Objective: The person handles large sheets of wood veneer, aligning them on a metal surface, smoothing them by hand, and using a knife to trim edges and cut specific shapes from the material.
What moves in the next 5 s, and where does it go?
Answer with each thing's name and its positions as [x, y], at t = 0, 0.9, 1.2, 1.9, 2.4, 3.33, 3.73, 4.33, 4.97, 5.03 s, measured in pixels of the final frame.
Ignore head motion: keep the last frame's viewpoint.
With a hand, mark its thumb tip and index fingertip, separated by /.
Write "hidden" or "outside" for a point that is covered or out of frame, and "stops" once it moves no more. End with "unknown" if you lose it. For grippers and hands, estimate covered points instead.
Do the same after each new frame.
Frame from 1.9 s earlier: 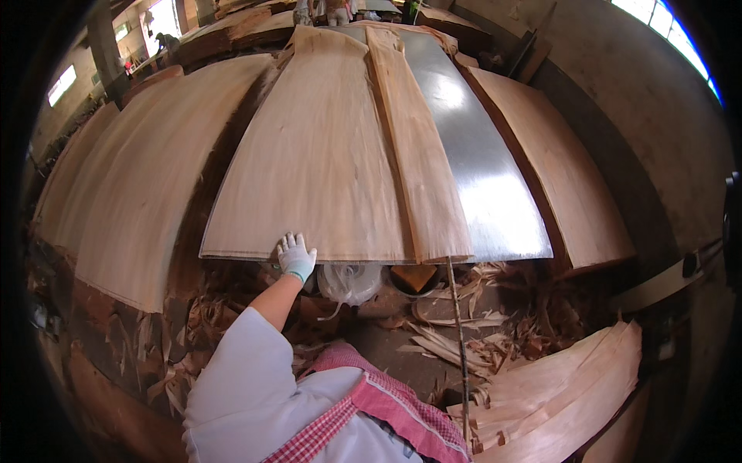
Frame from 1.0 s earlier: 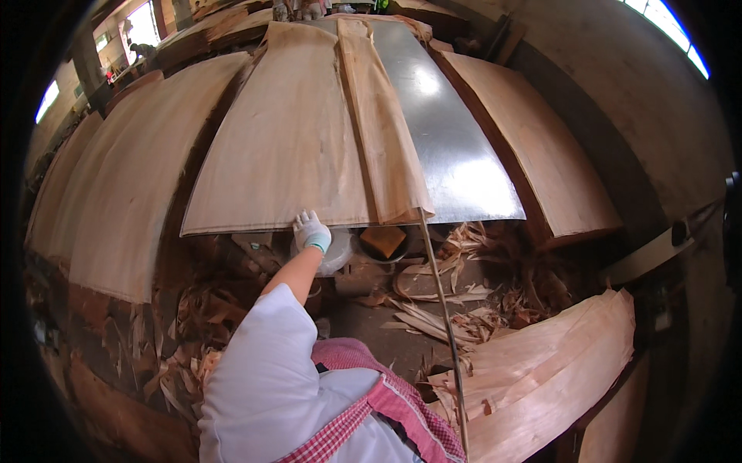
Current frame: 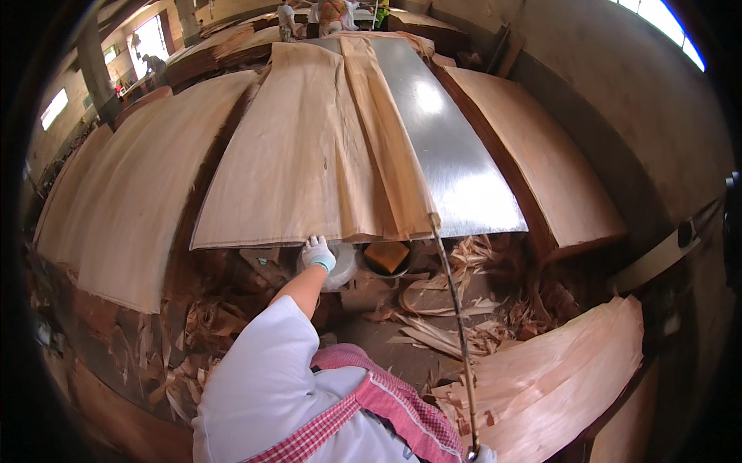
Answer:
large wood veneer sheet: [327, 137] [327, 125] [339, 124] [368, 122] [377, 124] [350, 137] stops
long wooden stick: [439, 243] [454, 225] [462, 236] [491, 229] [495, 229] [389, 155] [328, 179] [234, 253] [111, 239] [119, 226]
small black knife: hidden hidden hidden hidden hidden [435, 263] [418, 277] [231, 283] [236, 267] [247, 267]
left hand: [326, 254]/[319, 236] [325, 263]/[322, 243] [323, 263]/[322, 241] [320, 266]/[314, 242] [319, 264]/[313, 242] [411, 198]/[410, 205] [320, 351]/[317, 359] [250, 425]/[251, 430] [120, 291]/[114, 287] [116, 281]/[107, 274]
right hand: [473, 452]/[478, 448] [487, 369]/[491, 364] [474, 315]/[479, 318] [516, 319]/[521, 318] [510, 277]/[513, 282] [431, 264]/[427, 264] [408, 283]/[409, 291] [225, 284]/[224, 289] [228, 265]/[228, 275] [235, 266]/[235, 275]

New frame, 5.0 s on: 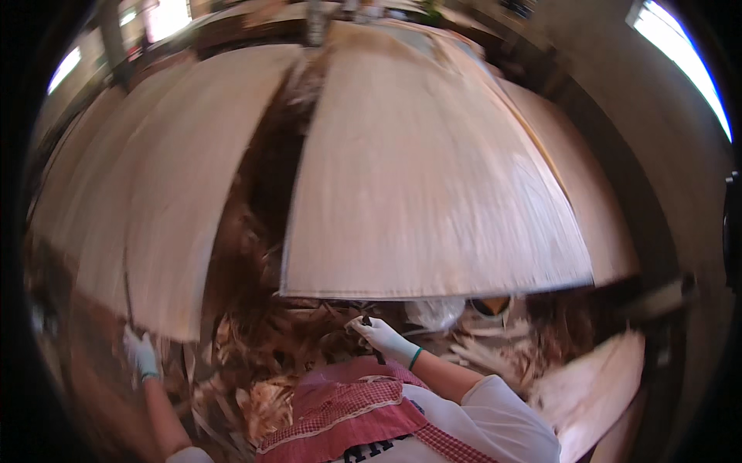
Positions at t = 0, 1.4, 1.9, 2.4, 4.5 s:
large wood veneer sheet: [415, 145] [415, 145] [415, 145] [415, 145] [369, 72]
long wooden stick: [126, 249] [143, 250] stops
narrow veneer piece: [591, 391] [609, 397] [632, 334] [640, 190] [367, 47]
left hand: [142, 338]/[127, 329] [377, 397]/[371, 393] [295, 390]/[293, 387] [198, 309]/[202, 309] [250, 85]/[249, 86]
right hand: [352, 323]/[347, 332] [579, 453]/[574, 451] unknown

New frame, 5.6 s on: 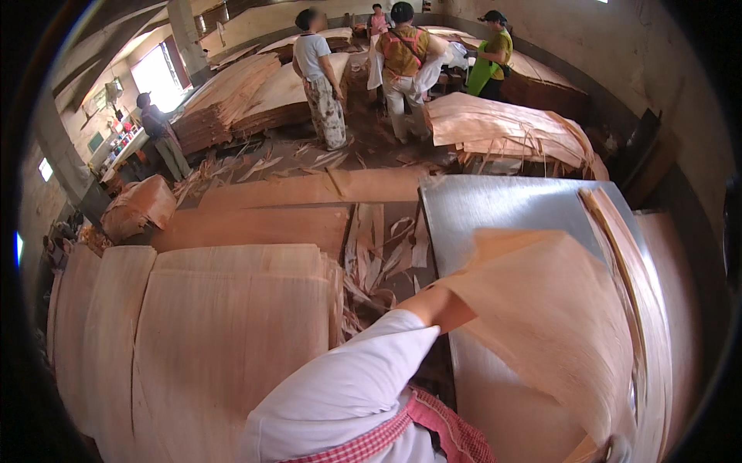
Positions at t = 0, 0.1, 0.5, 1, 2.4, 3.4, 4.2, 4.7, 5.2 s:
large wood veneer sheet: [568, 341] [580, 322] [555, 350] [558, 363] [565, 372] [580, 325] [580, 325] [580, 325] [609, 321]
narrow veneer piece: outside outside outside outside outside [547, 267] [528, 315] [542, 276] [534, 291]
small black knife: hidden hidden hidden [461, 358] hidden [525, 238] [476, 237] [515, 183] [510, 155]
left hand: [485, 321]/[484, 313] [497, 314]/[497, 302] [500, 334]/[513, 318] [448, 345]/[457, 346] [457, 356]/[472, 340] [334, 239]/[335, 233] [419, 163]/[422, 166] [505, 137]/[511, 142] [578, 174]/[583, 176]
right hand: [607, 445]/[616, 434] [601, 448]/[610, 434] [494, 414]/[508, 402] [454, 360]/[462, 352] unknown

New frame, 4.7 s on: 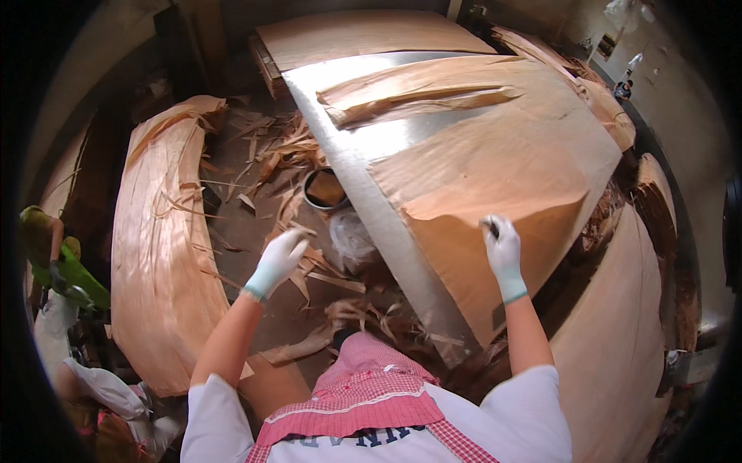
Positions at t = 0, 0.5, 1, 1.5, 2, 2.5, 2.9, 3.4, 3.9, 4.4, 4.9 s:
large wood veneer sheet: [510, 145] [501, 129] [475, 113] [459, 108] [461, 109] [474, 120] [471, 117] [473, 116] [471, 112] [471, 116] [475, 142]
narrow veneer piece: [504, 197] [505, 204] [505, 204] [505, 204] [505, 204] [505, 204] [510, 205] [508, 205] [501, 191] [485, 203] [485, 203]
small black knife: [493, 229] [460, 236] [366, 159] [380, 133] [399, 144] [385, 190] [409, 234] [405, 225] [401, 216] [393, 191] [329, 246]
left hand: [307, 242]/[306, 232] [345, 120]/[340, 114] [339, 55]/[340, 59] [310, 62]/[309, 64] [310, 76]/[310, 78] [310, 76]/[310, 77] [310, 77]/[310, 77] [311, 79]/[310, 78] [307, 77]/[306, 76] [362, 133]/[374, 121] [353, 113]/[362, 104]
right hand: [487, 229]/[487, 223] [443, 224]/[440, 214] [364, 147]/[363, 155] [372, 127]/[375, 131] [393, 138]/[394, 143] [383, 179]/[380, 186] [405, 227]/[404, 235] [396, 233]/[399, 241] [392, 219]/[387, 227] [387, 189]/[382, 196] [330, 238]/[327, 242]

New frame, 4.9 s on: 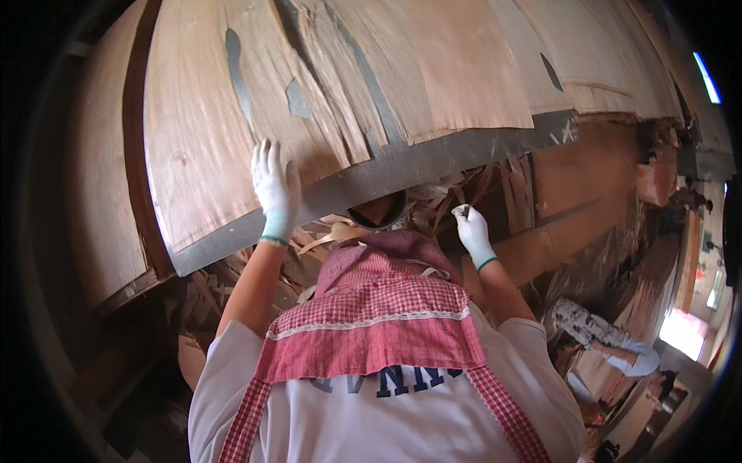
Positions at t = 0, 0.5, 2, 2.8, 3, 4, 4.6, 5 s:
small black knife: [465, 212] hidden [487, 221] [413, 196] [403, 198] [214, 348] [150, 284] [135, 235]
strip of white tape: hidden hidden [471, 215] [387, 200] [377, 200] [210, 360] [148, 292] [132, 236]
left hand: [294, 160]/[281, 143] [339, 253]/[336, 235] [460, 208]/[459, 205] [371, 199]/[362, 197] [361, 208]/[355, 209] [201, 366]/[191, 361] [139, 341]/[139, 336] [109, 271]/[111, 265]
right hand: [456, 209]/[456, 212] [437, 195]/[439, 190] [486, 228]/[481, 221] [400, 195]/[398, 196] [393, 198]/[393, 194] [214, 352]/[215, 349] [149, 291]/[152, 289] [134, 240]/[137, 240]

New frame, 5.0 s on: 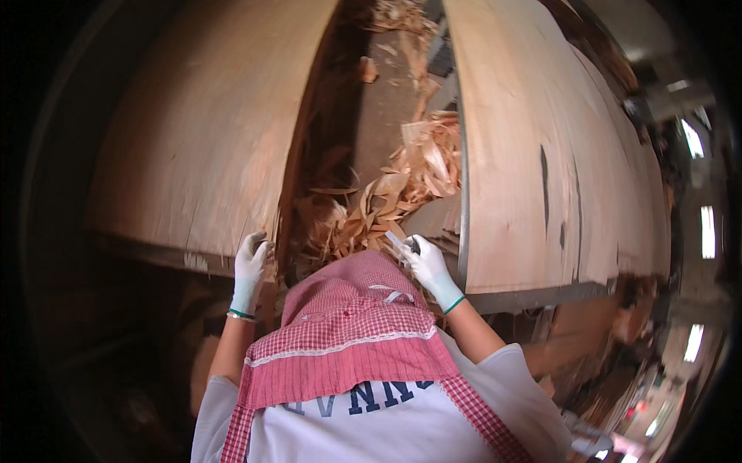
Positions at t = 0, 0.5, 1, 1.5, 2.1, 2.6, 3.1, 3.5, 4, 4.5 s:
large wood veneer sheet: [556, 145] [556, 145] [556, 145] [550, 103] [561, 96] stops
small black knife: [413, 245] [440, 202] [497, 205] [531, 146] [552, 152] [550, 154] [552, 155] [583, 145] [540, 55] [513, 78]
strip of white tape: [395, 241] [428, 191] [496, 182] [544, 142] [537, 144] [534, 147] [528, 154] [567, 135] [535, 46] [512, 73]
left hand: [268, 243]/[268, 234] [374, 142]/[378, 140] [455, 109]/[456, 109] [546, 125]/[550, 125] [556, 140]/[557, 140] [557, 140]/[562, 142] [555, 143]/[558, 142] [563, 132]/[566, 132] [534, 43]/[537, 45] [536, 76]/[538, 74]
right hand: [404, 248]/[404, 250] [432, 202]/[430, 204] [497, 189]/[493, 190] [543, 144]/[538, 144] [564, 146]/[556, 149] [561, 147]/[553, 150] [551, 153]/[548, 160] [587, 139]/[585, 142] [538, 49]/[537, 52] [523, 77]/[520, 77]

